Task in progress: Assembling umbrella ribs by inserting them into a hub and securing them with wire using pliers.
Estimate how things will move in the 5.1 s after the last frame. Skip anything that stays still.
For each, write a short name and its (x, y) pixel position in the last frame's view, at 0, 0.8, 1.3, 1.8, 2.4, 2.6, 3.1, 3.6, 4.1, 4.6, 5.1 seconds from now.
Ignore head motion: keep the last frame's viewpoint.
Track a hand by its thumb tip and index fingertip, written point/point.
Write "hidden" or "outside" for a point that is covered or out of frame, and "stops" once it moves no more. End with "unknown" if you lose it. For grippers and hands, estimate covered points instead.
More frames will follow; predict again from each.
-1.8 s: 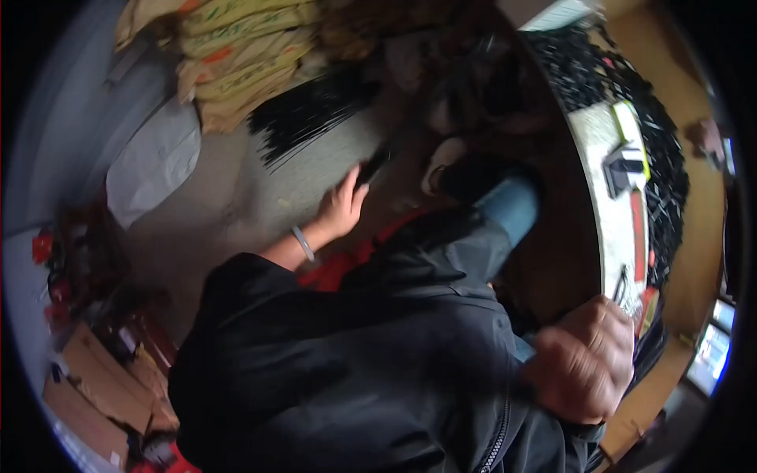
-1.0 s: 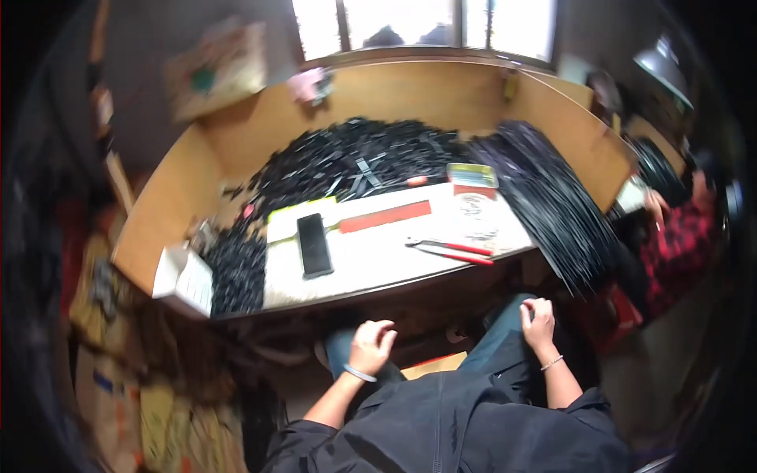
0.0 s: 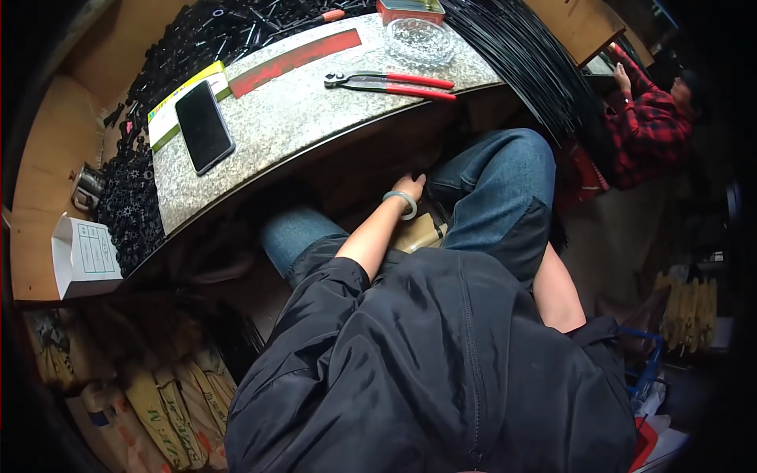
bunch of black umbrella ribs: hidden hidden hidden hidden (537, 32) (550, 23) (554, 8) (557, 8) outside outside outside
left hand: (423, 175)/(411, 174) (409, 174)/(400, 171) (398, 204)/(398, 200) (373, 229)/(371, 231) (356, 243)/(353, 240) (354, 244)/(350, 240) (378, 224)/(374, 216) (415, 228)/(415, 218) (447, 264)/(445, 260) (460, 112)/(407, 7) outside

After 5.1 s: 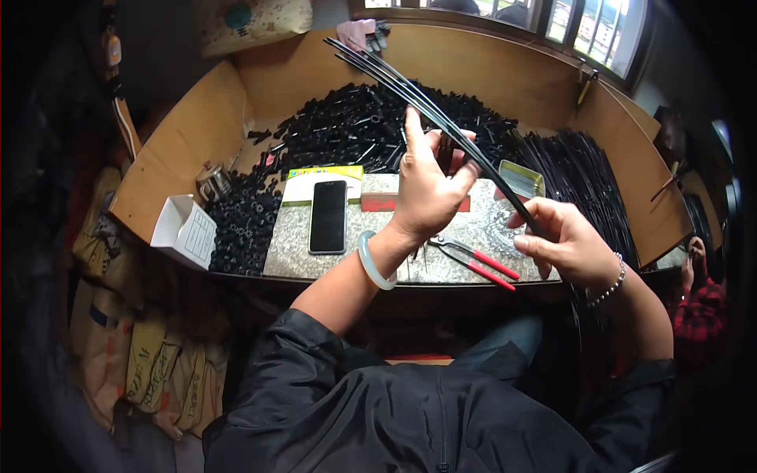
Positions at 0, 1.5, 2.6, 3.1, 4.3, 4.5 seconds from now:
bunch of black umbrella ribs: (485, 168) (416, 220) (462, 219) (505, 192) (426, 279) (423, 278)
left hand: (473, 162)/(412, 104) (425, 181)/(432, 161) (473, 213)/(486, 198) (435, 205)/(444, 194) (426, 298)/(463, 294) (425, 296)/(462, 296)
right hand: (516, 244)/(514, 232) (609, 238)/(611, 240) (502, 285)/(492, 237) (515, 322)/(501, 330) (516, 188)/(519, 184) (516, 190)/(517, 187)

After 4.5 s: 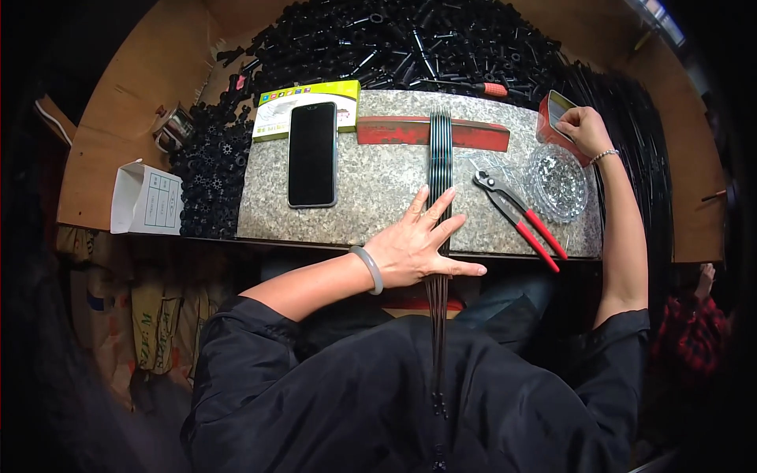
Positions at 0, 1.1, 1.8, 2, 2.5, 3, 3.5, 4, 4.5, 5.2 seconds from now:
right hand: (561, 128)/(563, 124) (472, 120)/(470, 117) (466, 117)/(469, 117) (465, 118)/(465, 116) (460, 119)/(458, 112) (460, 117)/(462, 115) (532, 78)/(539, 79) (563, 117)/(566, 114) (469, 107)/(470, 107) (468, 112)/(469, 113)

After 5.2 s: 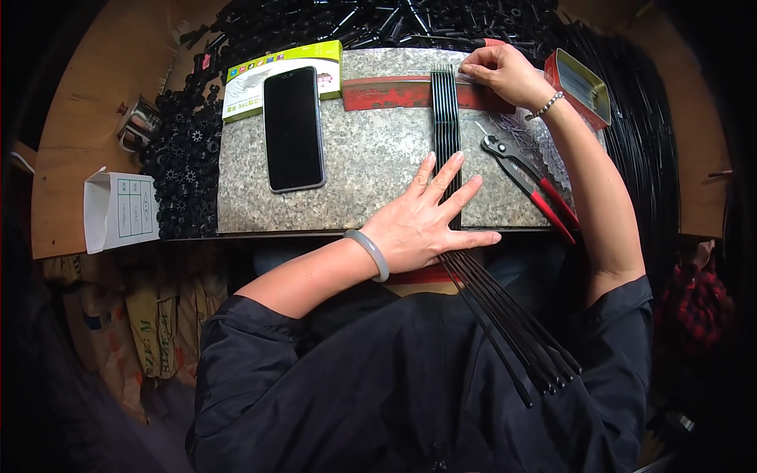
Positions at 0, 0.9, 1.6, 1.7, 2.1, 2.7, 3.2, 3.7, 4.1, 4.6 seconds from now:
bunch of black umbrella ribs: (450, 213) (449, 214) (449, 210) (449, 207) (449, 193) (530, 215) (548, 229) (479, 224) (479, 223) (473, 217)
short silver wire: (451, 72) (448, 68) (439, 69) (434, 65) (438, 71) hidden hidden hidden hidden hidden
short silver wire: hidden hidden hidden hidden hidden hidden (638, 177) (572, 317) (562, 315) (542, 336)
left hand: (444, 244)/(501, 236) (445, 241)/(503, 234) (448, 245)/(501, 234) (445, 245)/(503, 233) (442, 260)/(503, 223) (507, 307)/(552, 295) (518, 304)/(532, 285) (510, 302)/(530, 284) (509, 308)/(524, 289) (508, 323)/(524, 288)
right hand: (466, 69)/(466, 71) (458, 67)/(462, 71) (455, 70)/(453, 70) (449, 65)/(443, 61) (578, 86)/(579, 82) (567, 80)/(567, 78) (639, 199)/(645, 183) (593, 312)/(605, 321) (582, 312)/(593, 321) (551, 336)/(565, 334)

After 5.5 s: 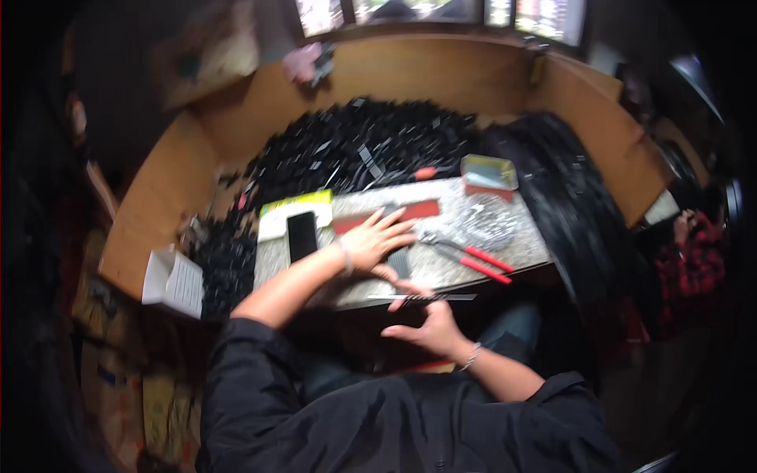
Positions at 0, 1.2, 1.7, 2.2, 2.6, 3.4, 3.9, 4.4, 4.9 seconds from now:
bunch of black umbrella ribs: (400, 263) (438, 378) (428, 317) (440, 382) (442, 370) (453, 363) (456, 385) (447, 393) (440, 393)
short silver wire: hidden hidden hidden (451, 290) (450, 285) (446, 285) (455, 292) (433, 296) (439, 298)
short silver wire: (447, 297) hidden (426, 288) (452, 298) (449, 289) (446, 292) (456, 298) (434, 303) (441, 305)
black plastic flared top hub: hidden hidden hidden hidden hidden hidden hidden (378, 144) (364, 306)
left hand: (394, 283)/(413, 235) (467, 354)/(486, 341) (426, 290)/(433, 210) (394, 225)/(391, 219) (340, 164)/(336, 177) (427, 170)/(419, 160) (413, 171)/(403, 161) (397, 140)/(394, 146) (382, 304)/(399, 297)
right hand: (387, 334)/(398, 285) (430, 320)/(427, 311) (411, 347)/(402, 338) (452, 298)/(436, 318) (445, 291)/(430, 312) (455, 292)/(440, 310) (451, 312)/(434, 324) (434, 316)/(428, 313) (443, 319)/(432, 322)

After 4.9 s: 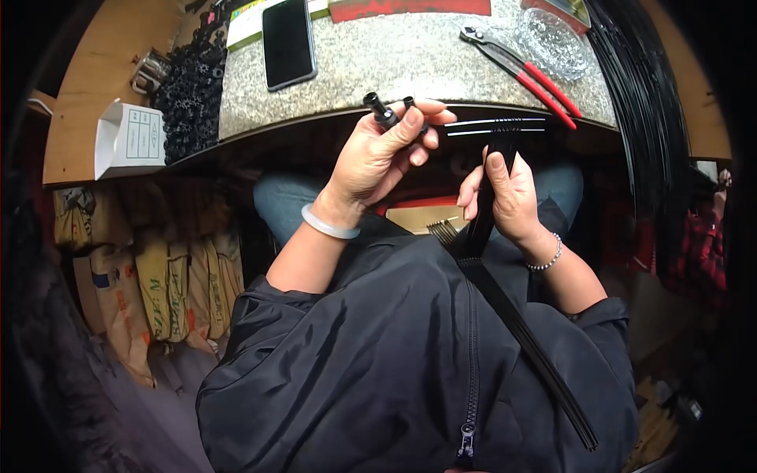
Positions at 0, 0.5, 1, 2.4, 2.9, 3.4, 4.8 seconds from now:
short silver wire: (494, 121) (508, 121) (497, 123) (498, 125) (499, 123) (489, 121) (473, 123)
short silver wire: (496, 131) (506, 132) (490, 136) (501, 133) (501, 133) (492, 129) (478, 129)
black plastic tubular runner hub: (412, 111) (450, 118) (456, 114) (469, 120) (468, 124) (468, 117) (464, 106)
black plastic flared top hub: (381, 111) (418, 117) (415, 105) (409, 151) (416, 134) (415, 118) (447, 48)
left hand: (410, 110)/(437, 105) (450, 120)/(472, 116) (450, 110)/(472, 115) (464, 164)/(469, 116) (470, 148)/(471, 128) (457, 139)/(464, 127) (451, 59)/(485, 68)
right hand: (497, 152)/(477, 153) (495, 157)/(474, 156) (483, 165)/(460, 161) (473, 166)/(456, 134) (496, 159)/(453, 172) (499, 149)/(445, 188) (489, 141)/(458, 196)

